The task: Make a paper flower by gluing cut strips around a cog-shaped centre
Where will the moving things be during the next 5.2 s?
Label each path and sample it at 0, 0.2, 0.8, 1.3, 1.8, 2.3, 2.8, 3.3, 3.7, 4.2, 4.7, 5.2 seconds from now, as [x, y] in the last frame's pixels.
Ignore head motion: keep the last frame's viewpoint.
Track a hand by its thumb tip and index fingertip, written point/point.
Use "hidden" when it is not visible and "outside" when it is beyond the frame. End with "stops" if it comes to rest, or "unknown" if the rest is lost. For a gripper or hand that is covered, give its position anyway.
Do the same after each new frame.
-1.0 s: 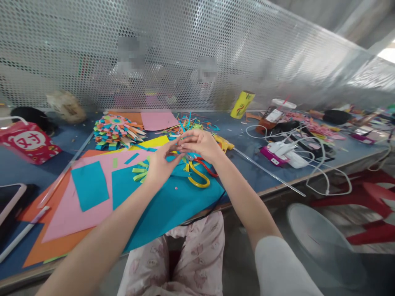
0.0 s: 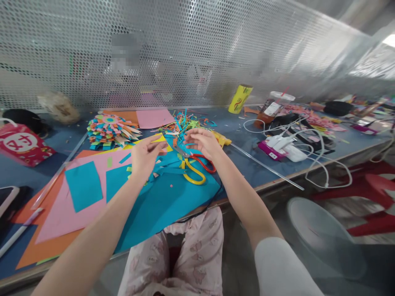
left hand: [168, 143]/[164, 136] [176, 149]/[174, 141] [185, 156]/[180, 147] [177, 148]/[170, 139] [168, 140]/[170, 136] [137, 159]/[140, 157] [142, 209]/[146, 192] [139, 208]/[140, 183] [129, 209]/[112, 180] [127, 210]/[111, 183] [127, 211]/[110, 185] [127, 211]/[106, 185]
right hand: [189, 136]/[188, 133] [187, 137]/[185, 135] [186, 139]/[184, 138] [175, 155]/[169, 148] [177, 146]/[171, 148] [175, 198]/[166, 193] [176, 211]/[168, 206] [173, 216]/[165, 208] [143, 217]/[139, 194] [147, 222]/[139, 205] [149, 214]/[141, 195] [152, 214]/[142, 198]

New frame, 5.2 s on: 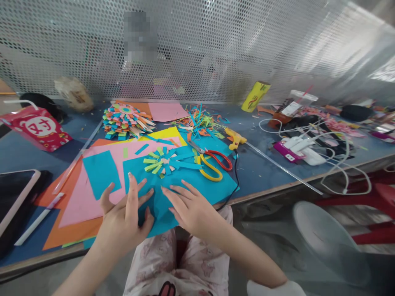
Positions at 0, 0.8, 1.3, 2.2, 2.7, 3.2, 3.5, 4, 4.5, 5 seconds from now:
paper flower with green and blue strips on a cog-shaped centre: [162, 161] [162, 161] [162, 161] [162, 161] [162, 161] [162, 161] [162, 161] [162, 161] [160, 159] [170, 151]
right hand: [170, 208]/[161, 190] [184, 226]/[176, 215] [234, 210]/[223, 200] [293, 230]/[285, 230] [313, 225]/[312, 211] [263, 195]/[262, 184] [230, 184]/[232, 165] [181, 171]/[177, 162] [173, 167]/[166, 161] [186, 141]/[180, 138]

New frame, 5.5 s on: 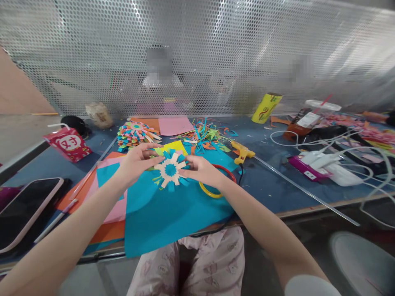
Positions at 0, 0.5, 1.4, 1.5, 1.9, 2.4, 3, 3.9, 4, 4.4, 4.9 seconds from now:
paper flower with green and blue strips on a cog-shaped centre: [170, 169] [178, 176] [178, 171] [179, 169] [181, 165] [175, 159] [173, 167] [172, 169] [172, 169] stops
left hand: [167, 160]/[162, 147] [173, 168]/[168, 154] [169, 173]/[166, 160] [170, 173]/[166, 159] [169, 172]/[162, 159] [167, 167]/[160, 153] [168, 169]/[162, 157] stops
right hand: [175, 171]/[176, 166] [179, 165]/[179, 165] [182, 163]/[183, 160] [182, 161]/[184, 159] [183, 159]/[186, 156] [183, 158]/[186, 157] [181, 171]/[172, 168] [181, 173]/[169, 174] [181, 173]/[169, 174] [182, 177]/[172, 177] [179, 176]/[168, 175]

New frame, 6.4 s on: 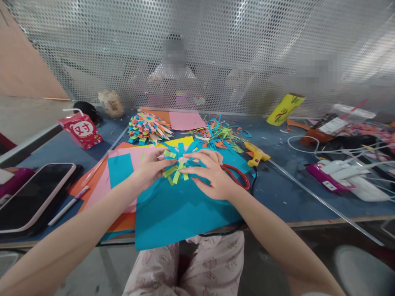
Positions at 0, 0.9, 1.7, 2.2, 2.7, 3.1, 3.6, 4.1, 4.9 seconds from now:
paper flower with green and blue strips on a cog-shaped centre: [181, 162] [182, 161] [182, 160] [186, 158] [194, 155] stops
left hand: [180, 161]/[175, 152] [181, 162]/[173, 152] [179, 160]/[175, 153] [173, 152]/[177, 153] [186, 174]/[180, 152] stops
right hand: [193, 175]/[181, 174] [195, 171]/[186, 174] [189, 175]/[183, 175] [189, 178]/[184, 173] [192, 172]/[189, 169] [192, 172]/[187, 171] [192, 172]/[187, 170] [190, 172]/[185, 172] [192, 169]/[189, 171]

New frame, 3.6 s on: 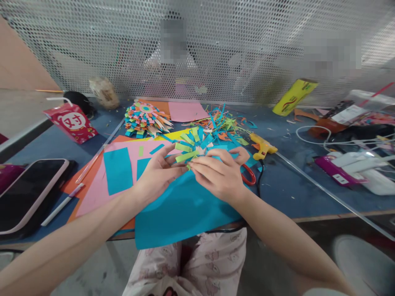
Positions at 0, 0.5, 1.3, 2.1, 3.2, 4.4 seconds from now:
left hand: [188, 169]/[180, 146] [188, 169]/[176, 146] [188, 169]/[178, 148] [191, 167]/[181, 144] [187, 163]/[177, 145] [190, 160]/[179, 143]

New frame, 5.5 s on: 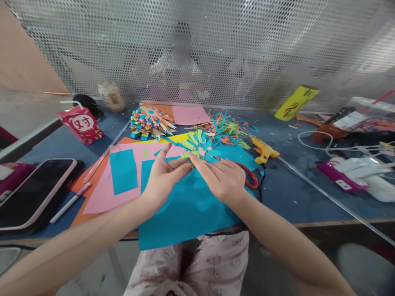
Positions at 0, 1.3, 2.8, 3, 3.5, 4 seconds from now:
paper flower with green and blue strips on a cog-shaped centre: [200, 149] [196, 153] [176, 144] [177, 144] [157, 142] [157, 168]
left hand: [196, 164]/[172, 142] [186, 163]/[173, 145] [163, 140]/[154, 133] [165, 141]/[156, 132] [151, 135]/[146, 124] [163, 134]/[178, 141]
right hand: [201, 164]/[184, 153] [197, 163]/[193, 158] [190, 184]/[179, 178] [190, 185]/[180, 181] [218, 162]/[211, 158] unknown

